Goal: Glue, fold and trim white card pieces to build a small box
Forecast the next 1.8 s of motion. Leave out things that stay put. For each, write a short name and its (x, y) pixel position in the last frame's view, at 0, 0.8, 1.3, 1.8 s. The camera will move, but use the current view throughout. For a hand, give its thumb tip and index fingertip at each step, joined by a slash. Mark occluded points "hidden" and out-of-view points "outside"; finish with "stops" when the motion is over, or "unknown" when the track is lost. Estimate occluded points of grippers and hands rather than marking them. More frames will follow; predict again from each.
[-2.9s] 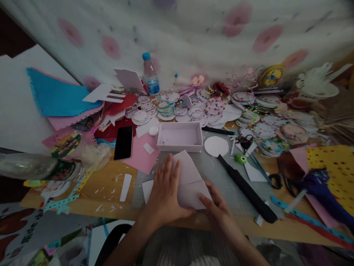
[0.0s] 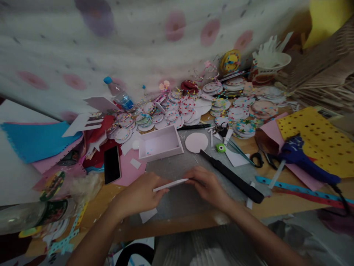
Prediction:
black craft knife: (233, 178) (229, 176) (206, 200) (196, 190)
right hand: (188, 179)/(185, 183) (215, 171)/(217, 161) (205, 185)/(196, 178) (192, 175)/(187, 176)

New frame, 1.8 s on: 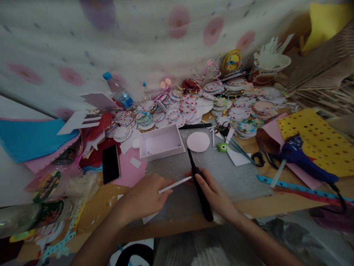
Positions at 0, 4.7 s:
white folded card piece: (175, 185) (172, 217)
black craft knife: (200, 189) (213, 187)
left hand: (171, 190)/(174, 191) (153, 203)/(156, 196)
right hand: (196, 174)/(190, 175) (187, 196)/(184, 193)

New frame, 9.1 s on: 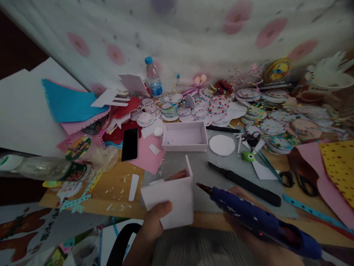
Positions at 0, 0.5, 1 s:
blue hot glue gun: (260, 220) (258, 212) (261, 211)
right hand: (222, 207)/(227, 218) (227, 204)/(231, 217) (231, 205)/(236, 218)

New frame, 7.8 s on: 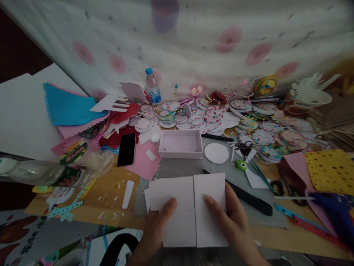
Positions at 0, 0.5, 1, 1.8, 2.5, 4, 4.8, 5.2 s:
white folded card piece: (190, 211) (189, 210) (190, 210) (188, 208) (190, 191) (187, 182) (205, 235) (202, 240)
left hand: (173, 197)/(169, 195) (172, 195)/(170, 190) (173, 192)/(169, 182) (173, 192)/(171, 183) (166, 180)/(170, 180) (172, 185)/(169, 175) (182, 204)/(178, 201) (181, 199)/(177, 209)
right hand: (207, 192)/(206, 181) (205, 195)/(207, 178) (206, 196)/(208, 178) (204, 196)/(206, 178) (207, 189)/(206, 180) (202, 200)/(196, 189) (209, 197)/(211, 196) (203, 196)/(205, 188)

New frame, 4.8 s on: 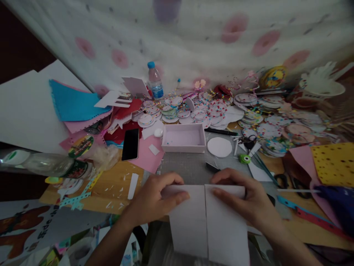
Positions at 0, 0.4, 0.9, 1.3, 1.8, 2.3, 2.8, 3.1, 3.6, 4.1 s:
white folded card piece: (207, 221) (204, 226) (200, 223) (199, 223) (200, 219) (199, 217) (198, 192) (196, 197) (196, 200) (193, 195)
left hand: (185, 193)/(182, 191) (185, 188)/(180, 198) (184, 176)/(182, 190) (186, 176)/(184, 190) (187, 173)/(185, 186) (187, 171)/(185, 183) (164, 154)/(165, 154) (173, 189)/(175, 185) (182, 195)/(179, 180) (181, 190)/(178, 181)
right hand: (212, 186)/(214, 186) (205, 185)/(208, 178) (206, 185)/(212, 182) (204, 185)/(212, 185) (202, 181)/(213, 183) (201, 179)/(211, 179) (213, 180)/(209, 177) (214, 179)/(210, 176) (213, 185)/(211, 177) (209, 182)/(207, 175)

